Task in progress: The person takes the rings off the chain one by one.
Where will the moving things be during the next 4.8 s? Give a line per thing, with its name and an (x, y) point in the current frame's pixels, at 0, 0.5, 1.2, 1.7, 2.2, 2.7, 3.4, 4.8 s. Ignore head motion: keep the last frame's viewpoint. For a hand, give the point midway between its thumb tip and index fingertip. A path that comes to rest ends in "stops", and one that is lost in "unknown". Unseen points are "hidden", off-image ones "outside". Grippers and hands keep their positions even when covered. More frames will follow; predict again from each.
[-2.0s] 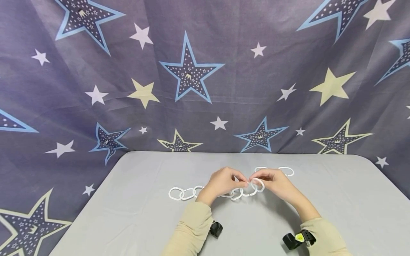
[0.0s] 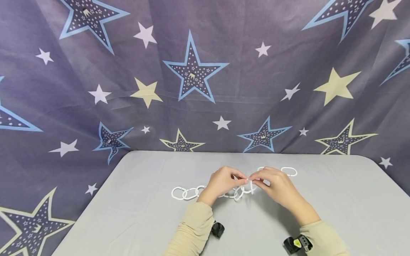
white plastic ring: (252, 186) (253, 187) (255, 189) (256, 190) (254, 187) (253, 185) (255, 178) (274, 178)
right hand: (247, 180) (248, 180) (252, 183) (254, 185) (251, 183) (251, 181) (253, 176) (270, 172)

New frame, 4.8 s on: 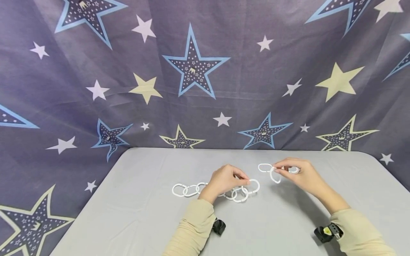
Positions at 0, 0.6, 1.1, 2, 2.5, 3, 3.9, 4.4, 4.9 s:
white plastic ring: (275, 175) (288, 177) (294, 179) (297, 181) stops
right hand: (271, 169) (283, 171) (287, 174) (289, 176) (288, 174) (289, 174) (272, 177) (257, 180) (246, 181)

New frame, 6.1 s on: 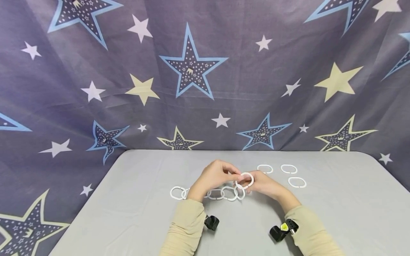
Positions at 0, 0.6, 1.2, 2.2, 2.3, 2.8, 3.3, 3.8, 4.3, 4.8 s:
white plastic ring: (245, 181) (245, 180) (244, 181) (240, 186) (240, 186) (238, 190) (237, 192) (236, 197) (234, 201) (233, 198)
left hand: (238, 176) (237, 176) (237, 177) (234, 183) (234, 183) (232, 188) (231, 190) (229, 197) (226, 204) (224, 198)

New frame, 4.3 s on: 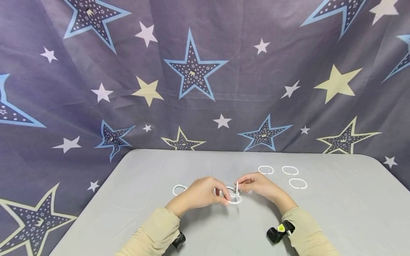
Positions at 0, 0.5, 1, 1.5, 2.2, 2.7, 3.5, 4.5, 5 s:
white plastic ring chain: (211, 191) (210, 191) (208, 191) (208, 191) (208, 191) (212, 192) (216, 192) (224, 191) (224, 192)
white plastic ring: (233, 199) (232, 196) (225, 181) (228, 172) (229, 168) (232, 165) (238, 166) (244, 166) (245, 167)
left hand: (225, 202) (224, 196) (220, 181) (222, 171) (224, 164) (227, 161) (234, 162) (240, 162) (240, 163)

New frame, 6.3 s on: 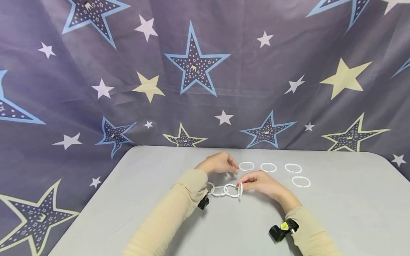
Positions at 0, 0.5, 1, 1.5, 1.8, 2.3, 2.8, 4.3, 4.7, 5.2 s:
left hand: (234, 170) (230, 175) (226, 179) (227, 186) (227, 186) (229, 187) (228, 187) (230, 184) stops

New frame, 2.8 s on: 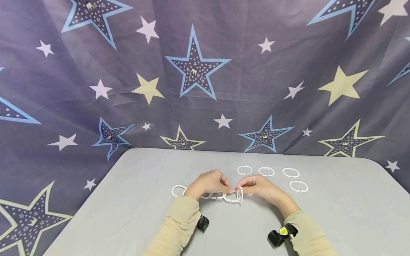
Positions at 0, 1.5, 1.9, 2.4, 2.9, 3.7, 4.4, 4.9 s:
white plastic ring: (240, 194) (235, 196) (233, 195) (233, 193) (232, 192) (232, 191) (233, 190) (233, 187)
right hand: (233, 189) (229, 190) (229, 188) (230, 187) (229, 186) (228, 185) (230, 182) (232, 181)

